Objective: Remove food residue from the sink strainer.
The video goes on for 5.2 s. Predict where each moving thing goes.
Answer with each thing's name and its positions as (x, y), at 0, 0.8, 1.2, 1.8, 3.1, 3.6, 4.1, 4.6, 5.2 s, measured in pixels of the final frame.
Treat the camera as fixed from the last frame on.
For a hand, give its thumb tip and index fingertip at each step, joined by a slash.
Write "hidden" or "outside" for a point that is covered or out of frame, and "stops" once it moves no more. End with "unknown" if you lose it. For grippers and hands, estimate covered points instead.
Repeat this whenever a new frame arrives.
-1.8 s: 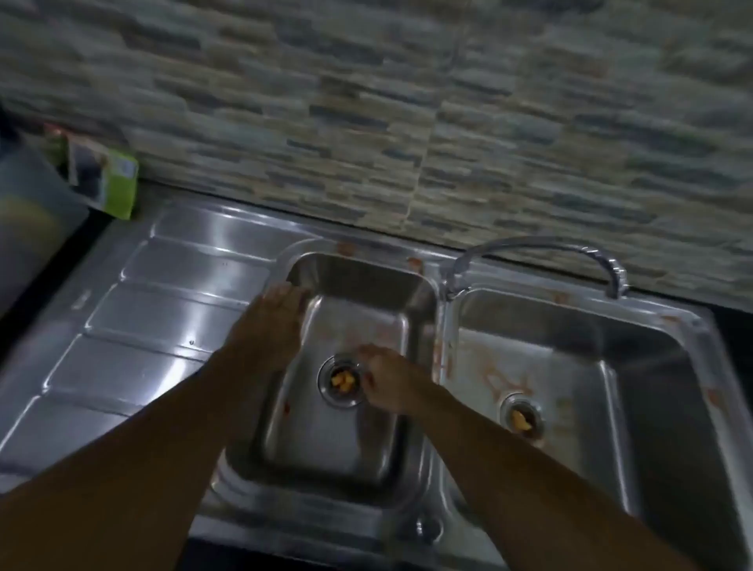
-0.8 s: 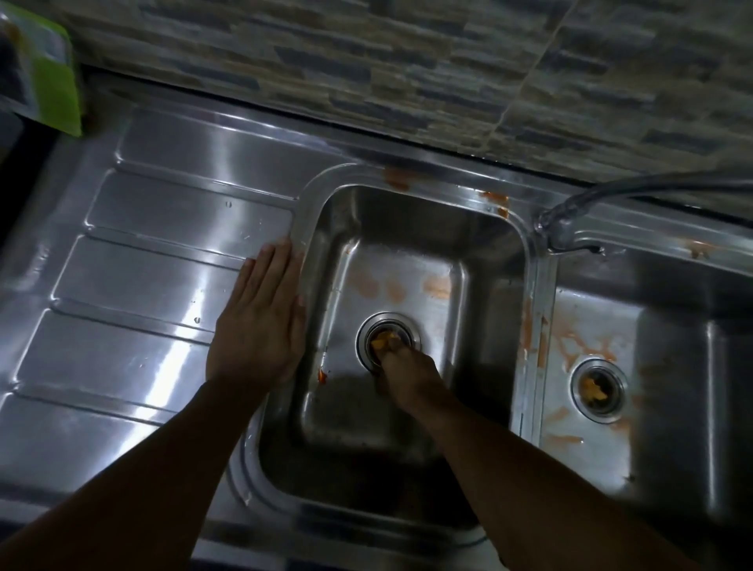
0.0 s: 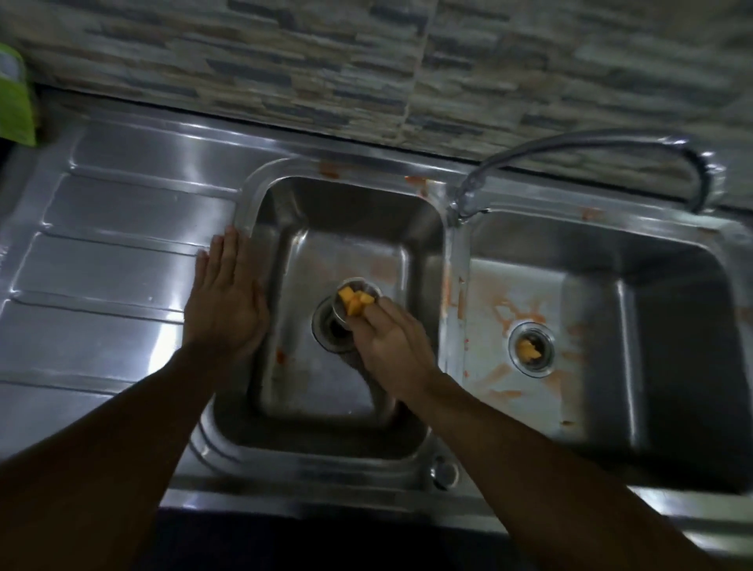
metal sink strainer basket: (355, 301) (531, 355) (505, 359) (501, 368) stops
metal sink strainer basket: (531, 348) (531, 348) (531, 348) (533, 346) (534, 350) (550, 385) (562, 390) stops
left hand: (262, 277)/(247, 237) (487, 331)/(474, 289) (495, 346)/(483, 304) (505, 375)/(497, 347) (493, 376)/(489, 349) (499, 372)/(496, 349) (519, 403)/(511, 368) (663, 476)/(637, 456) (661, 483)/(639, 485)
right hand: (356, 338)/(353, 308) (542, 376)/(533, 366) (514, 385)/(514, 367) (542, 365)/(539, 357) (551, 377)/(550, 360) (558, 394)/(560, 392) (620, 402)/(613, 392) outside outside

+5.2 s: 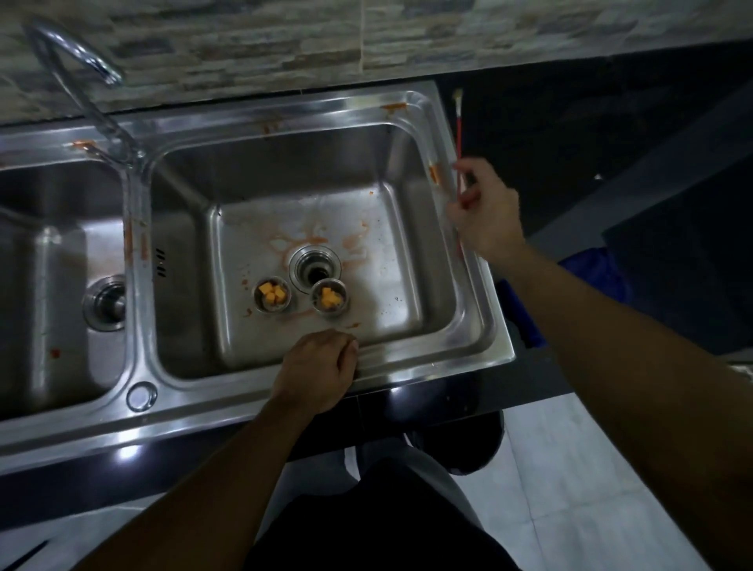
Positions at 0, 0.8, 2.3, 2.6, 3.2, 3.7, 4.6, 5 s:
metal sink strainer basket: (273, 294) (273, 295) (536, 389) (556, 472) (482, 442) (460, 419) stops
thin red-handled brush: (459, 174) (369, 321) (639, 533) outside (505, 525) (489, 498) (483, 487) (479, 488)
left hand: (350, 343)/(349, 352) (277, 319)/(273, 321) (547, 454)/(562, 378) (567, 525)/(592, 466) (488, 469)/(500, 432) (462, 439)/(475, 412) (457, 438)/(468, 411) (455, 438)/(469, 409)
right hand: (451, 204)/(454, 173) (364, 323)/(358, 302) (653, 485)/(671, 464) outside/(673, 555) (502, 478)/(501, 463) (486, 464)/(490, 451) (478, 456)/(482, 445) (473, 455)/(475, 445)

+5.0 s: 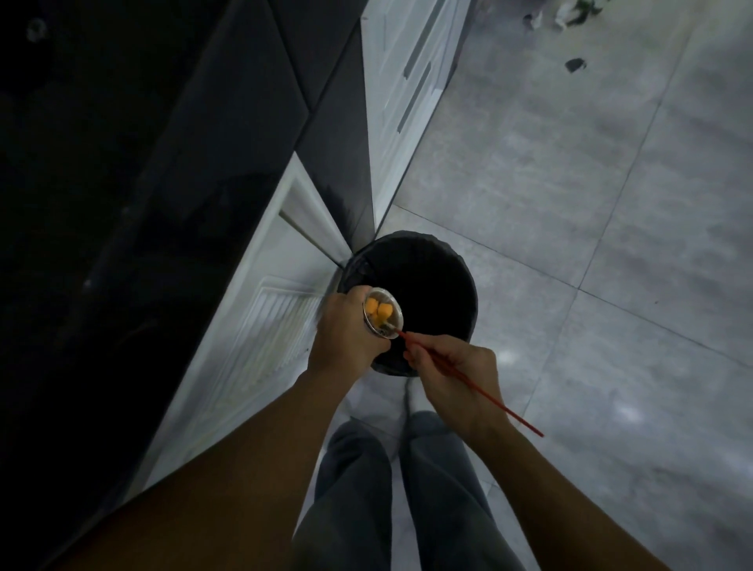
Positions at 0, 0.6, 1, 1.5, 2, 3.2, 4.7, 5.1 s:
metal sink strainer basket: (382, 312) (385, 313) (380, 317) (380, 315) (381, 317) (388, 319) (373, 338) hidden
thin red-handled brush: (464, 378) (458, 385) (477, 376) (475, 378) (478, 366) (458, 365) (593, 399) hidden
left hand: (392, 343)/(374, 292) (396, 344)/(375, 293) (389, 347)/(372, 297) (388, 347)/(373, 300) (386, 346)/(372, 299) (402, 349)/(390, 308) (406, 395)/(344, 282) unknown
right hand: (418, 347)/(407, 333) (407, 343)/(394, 330) (429, 342)/(419, 324) (430, 341)/(421, 324) (433, 336)/(423, 323) (407, 339)/(397, 329) (518, 342)/(488, 320) unknown

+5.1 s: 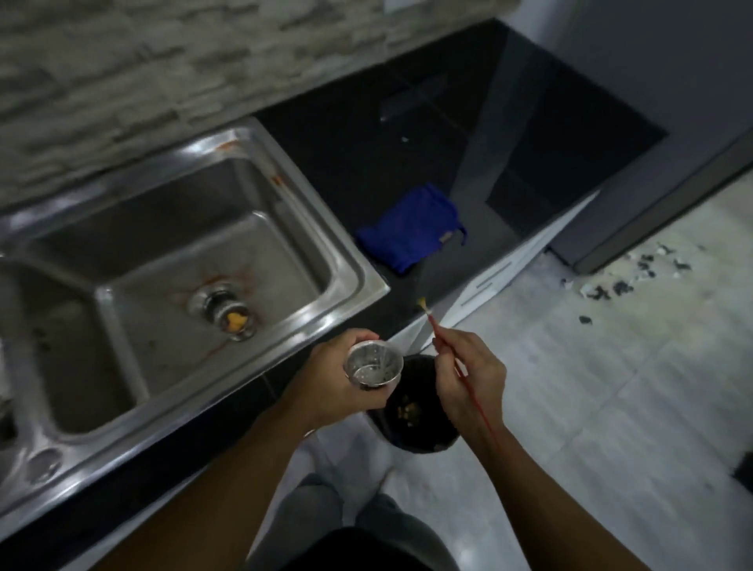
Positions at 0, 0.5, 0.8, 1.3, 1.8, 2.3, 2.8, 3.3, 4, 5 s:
metal sink strainer basket: (373, 365) (195, 323) (177, 336) (196, 348) (189, 352) stops
metal sink strainer basket: (237, 321) (237, 321) (237, 321) (237, 321) (236, 319) (209, 304) (353, 286) (454, 364) (421, 383) (422, 385)
thin red-handled brush: (460, 373) (274, 331) (259, 319) (263, 318) (261, 319) (266, 316) (449, 353) (524, 453) (448, 442) (453, 444)
left hand: (390, 395)/(378, 342) (208, 350)/(192, 298) (188, 352)/(171, 324) (210, 363)/(187, 336) (248, 336)/(228, 305) (223, 324)/(208, 280) (368, 315)/(351, 261) (459, 391)/(455, 346) (421, 401)/(423, 372) (421, 402)/(423, 372)
right hand: (448, 348)/(436, 329) (254, 314)/(244, 298) (234, 302)/(244, 294) (249, 304)/(251, 297) (243, 304)/(251, 294) (256, 303)/(254, 290) (438, 317)/(434, 295) (512, 408)/(513, 390) (436, 412)/(435, 400) (440, 411)/(439, 399)

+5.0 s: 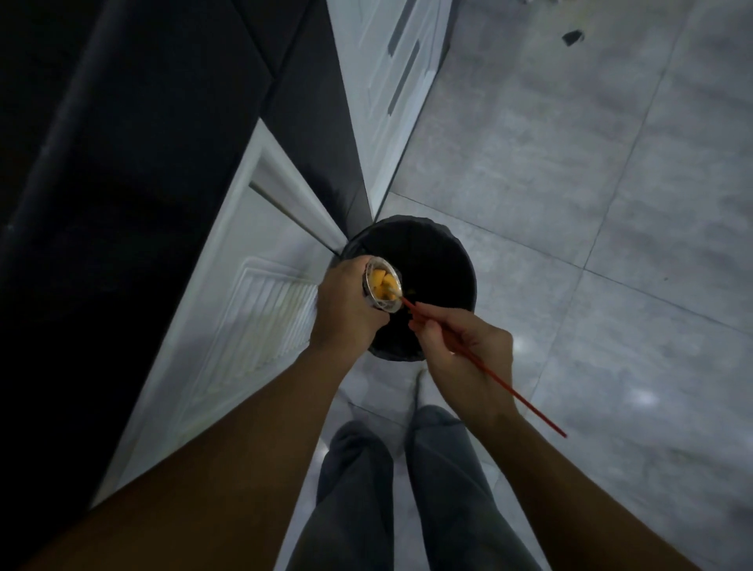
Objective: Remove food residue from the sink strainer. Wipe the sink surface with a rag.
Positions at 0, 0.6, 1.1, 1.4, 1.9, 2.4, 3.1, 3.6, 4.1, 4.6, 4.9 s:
metal sink strainer basket: (382, 284) (385, 291) (381, 291) (383, 290) (381, 290) (134, 363) outside outside outside stops
thin red-handled brush: (476, 365) (460, 360) (479, 362) (472, 354) (540, 368) hidden outside outside outside hidden outside
left hand: (393, 313)/(373, 261) (396, 323)/(381, 275) (390, 319)/(375, 273) (392, 317)/(379, 273) (403, 324)/(357, 254) unknown
right hand: (428, 319)/(415, 302) (412, 324)/(396, 309) (434, 321)/(422, 304) (432, 316)/(419, 299) (503, 323)/(475, 297) unknown

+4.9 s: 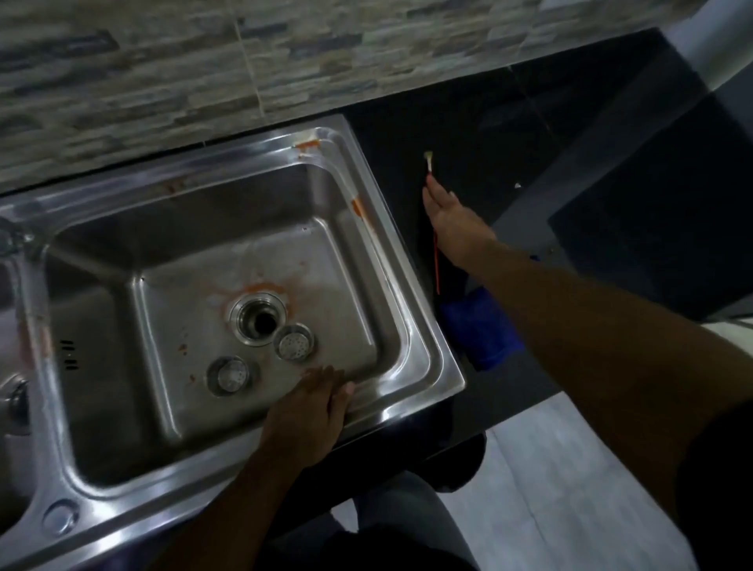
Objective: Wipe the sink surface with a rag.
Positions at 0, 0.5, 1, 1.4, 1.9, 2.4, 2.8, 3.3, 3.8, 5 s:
dark blue rag: (485, 324) (485, 324) (485, 324) (507, 308) (397, 326) (72, 417) (68, 487) (14, 324) (15, 407) (3, 292)
left hand: (343, 386)/(339, 370) (360, 376)/(345, 342) (504, 368)/(485, 311) (474, 340)/(472, 319) (319, 361)/(313, 345) outside/(11, 499) outside outside outside outside
right hand: (450, 231)/(425, 186) (471, 246)/(464, 201) (527, 357)/(514, 307) (493, 352)/(494, 288) (422, 344)/(400, 299) (114, 442)/(70, 398) (43, 545)/(29, 470) (14, 346)/outside (21, 438)/(3, 377) outside

